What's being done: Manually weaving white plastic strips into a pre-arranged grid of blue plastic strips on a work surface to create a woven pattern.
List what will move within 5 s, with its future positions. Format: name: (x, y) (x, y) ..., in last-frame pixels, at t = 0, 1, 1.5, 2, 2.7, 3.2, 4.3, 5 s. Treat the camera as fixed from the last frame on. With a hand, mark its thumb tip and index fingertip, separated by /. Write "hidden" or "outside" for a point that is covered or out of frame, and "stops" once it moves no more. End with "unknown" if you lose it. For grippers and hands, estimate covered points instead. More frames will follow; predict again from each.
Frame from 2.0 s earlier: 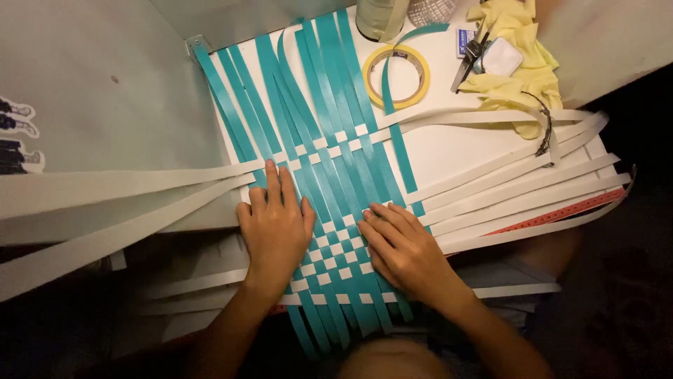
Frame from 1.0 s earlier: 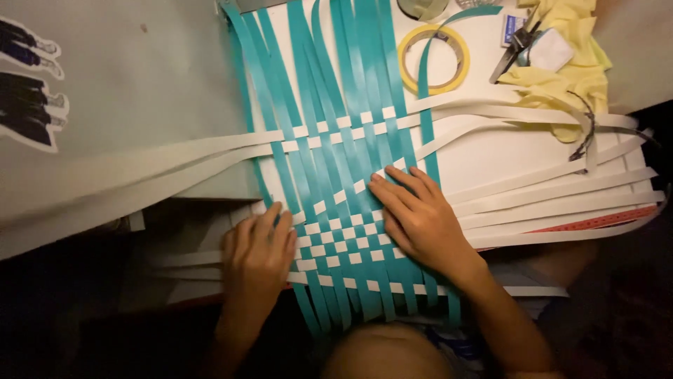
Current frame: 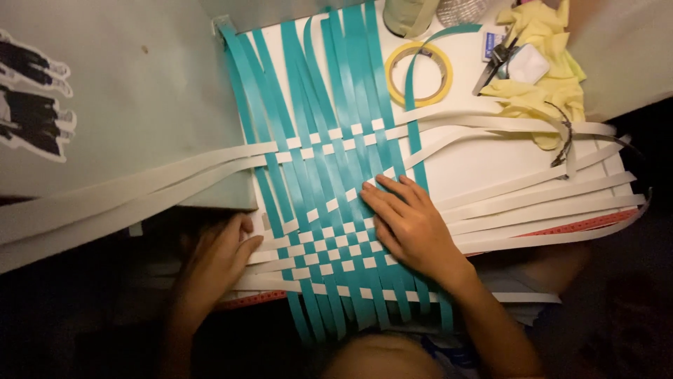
white plastic strip: (332, 204) (330, 203) (328, 202) (327, 199) (325, 193) (327, 183) (322, 168) (340, 158)
left hand: (259, 239)/(253, 236) (245, 247)/(241, 241) (247, 245)/(232, 240) (252, 252)/(248, 242) (213, 192)/(223, 216) (330, 230)/(325, 207) (337, 226)/(312, 181) (344, 224)/(313, 176)
right hand: (374, 220)/(361, 191) (373, 215)/(357, 192) (371, 214)/(357, 191) (371, 214)/(357, 191) (374, 215)/(361, 189) (375, 206)/(357, 183) (377, 189)/(352, 163) (381, 183)/(361, 158)

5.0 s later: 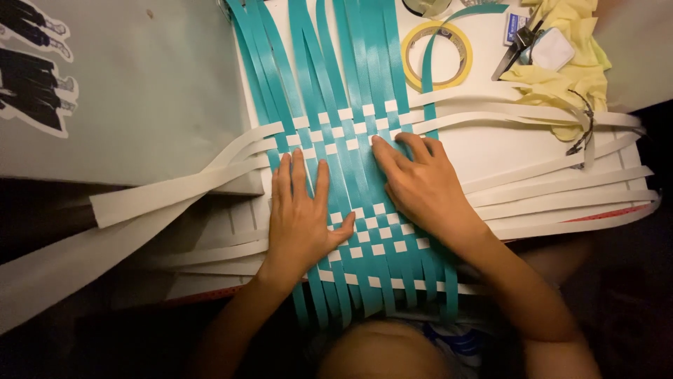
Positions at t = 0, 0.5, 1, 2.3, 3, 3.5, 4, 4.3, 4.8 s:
white plastic strip: (351, 144) (351, 141) (349, 139) (331, 146) (353, 144) (339, 145) (396, 137) stops
left hand: (353, 213)/(323, 163) (355, 213)/(325, 164) (355, 214)/(323, 162) (347, 206)/(324, 162) (353, 187)/(332, 136) (354, 189)/(333, 137) (352, 190)/(326, 156) (358, 188)/(327, 156) (353, 188)/(331, 150)
right hand: (393, 172)/(374, 145) (388, 169)/(367, 146) (389, 168)/(366, 142) (384, 165)/(347, 140) (395, 157)/(372, 122) (358, 153)/(334, 124) (258, 137)/(242, 118) (247, 111)/(243, 96) (256, 133)/(242, 114)

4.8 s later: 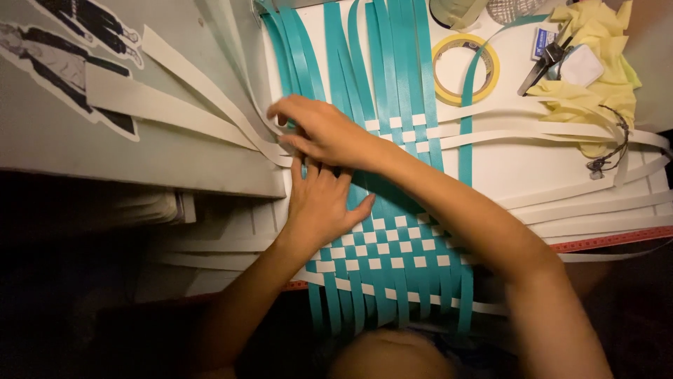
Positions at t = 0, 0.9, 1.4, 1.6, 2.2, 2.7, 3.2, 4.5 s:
white plastic strip: (422, 147) (422, 147) (382, 154) (382, 154) (385, 156) (387, 157) (388, 158) (385, 163)
white plastic strip: (386, 138) (386, 138) (396, 141) (394, 143) (395, 142) (397, 143) (397, 143) (372, 145)
teal plastic strip: (466, 160) (493, 155) (496, 156) (496, 155) (501, 154) (501, 156) (495, 160) (495, 160)
teal plastic strip: (435, 156) (458, 149) (455, 149) (455, 149) (457, 148) (455, 148) (454, 150) (446, 151)
left hand: (376, 196)/(354, 157) (376, 198)/(359, 144) stops
right hand: (283, 137)/(271, 118) (426, 151)/(439, 118) (437, 148)/(437, 120) (440, 142)/(445, 117) (433, 144)/(431, 118) (440, 139)/(442, 120) (442, 143)/(443, 122) (411, 171)/(389, 143)

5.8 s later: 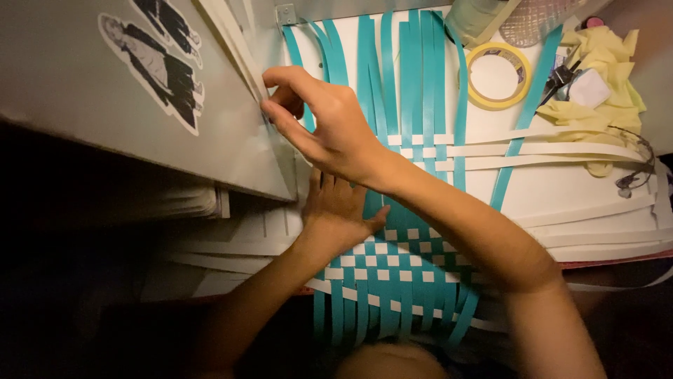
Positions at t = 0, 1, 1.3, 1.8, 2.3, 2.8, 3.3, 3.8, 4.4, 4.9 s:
white plastic strip: (419, 165) (419, 165) (419, 165) (419, 165) (419, 165) (419, 165) (405, 169) (406, 158) stops
white plastic strip: (406, 154) (387, 155) (386, 154) (387, 154) (388, 150) stops
left hand: (388, 208)/(363, 170) (388, 206)/(373, 153) (389, 208)/(374, 153) (389, 206)/(375, 153) (390, 208)/(375, 152) (391, 208)/(376, 155) (389, 209)/(374, 158) (389, 209)/(378, 158) (389, 209)/(391, 163) (381, 202)/(370, 172)
right hand: (266, 108)/(266, 88) (421, 187)/(409, 166) (421, 181)/(409, 155) (415, 187)/(400, 163) (416, 179)/(400, 153) (418, 181)/(400, 152) (419, 193)/(399, 170) (408, 194)/(394, 173) (419, 197)/(398, 169) (427, 187)/(417, 166)

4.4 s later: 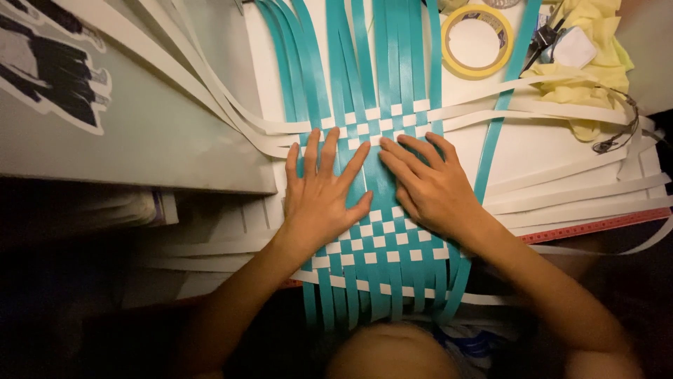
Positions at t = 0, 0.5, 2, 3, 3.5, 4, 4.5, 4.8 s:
white plastic strip: (374, 140) (376, 140) (353, 140) (355, 140) (357, 142) (378, 140) stops
left hand: (370, 193)/(368, 144) (361, 186)/(346, 155) (352, 181)/(336, 142) (354, 182)/(338, 141) (355, 183)/(339, 142) (372, 146)/(381, 111) (374, 146)/(369, 108) (375, 147)/(370, 109)
right hand: (399, 177)/(376, 150) (407, 167)/(395, 145) (372, 165)/(358, 143) (390, 155)/(379, 136) (393, 155)/(378, 130) (388, 155)/(377, 130) (389, 156)/(378, 125) (391, 159)/(379, 134)

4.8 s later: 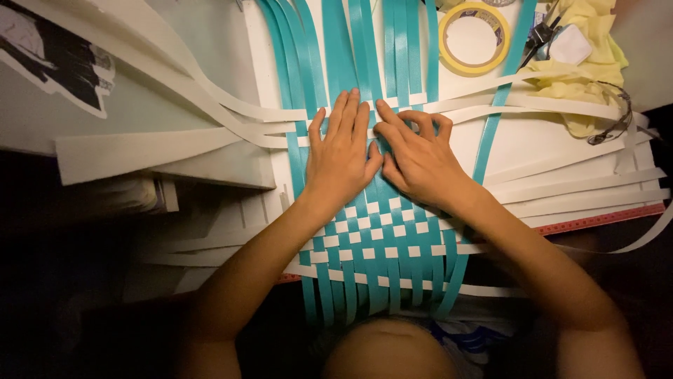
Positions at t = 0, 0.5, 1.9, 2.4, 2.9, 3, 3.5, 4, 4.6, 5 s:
left hand: (373, 142)/(368, 104) (373, 142)/(375, 102) (375, 140)/(383, 99) (373, 141)/(389, 95) (374, 135)/(401, 100) (374, 138)/(401, 101) (394, 144)/(399, 102) (405, 154)/(408, 104) (416, 158)/(407, 109) (415, 160)/(409, 108)
right hand: (388, 154)/(377, 129) (387, 155)/(382, 140) (394, 152)/(381, 134) (386, 156)/(378, 141) (395, 156)/(380, 131) (393, 157)/(381, 137) (405, 154)/(405, 144) (428, 159)/(410, 141) (431, 150)/(428, 138) (427, 160)/(417, 146)

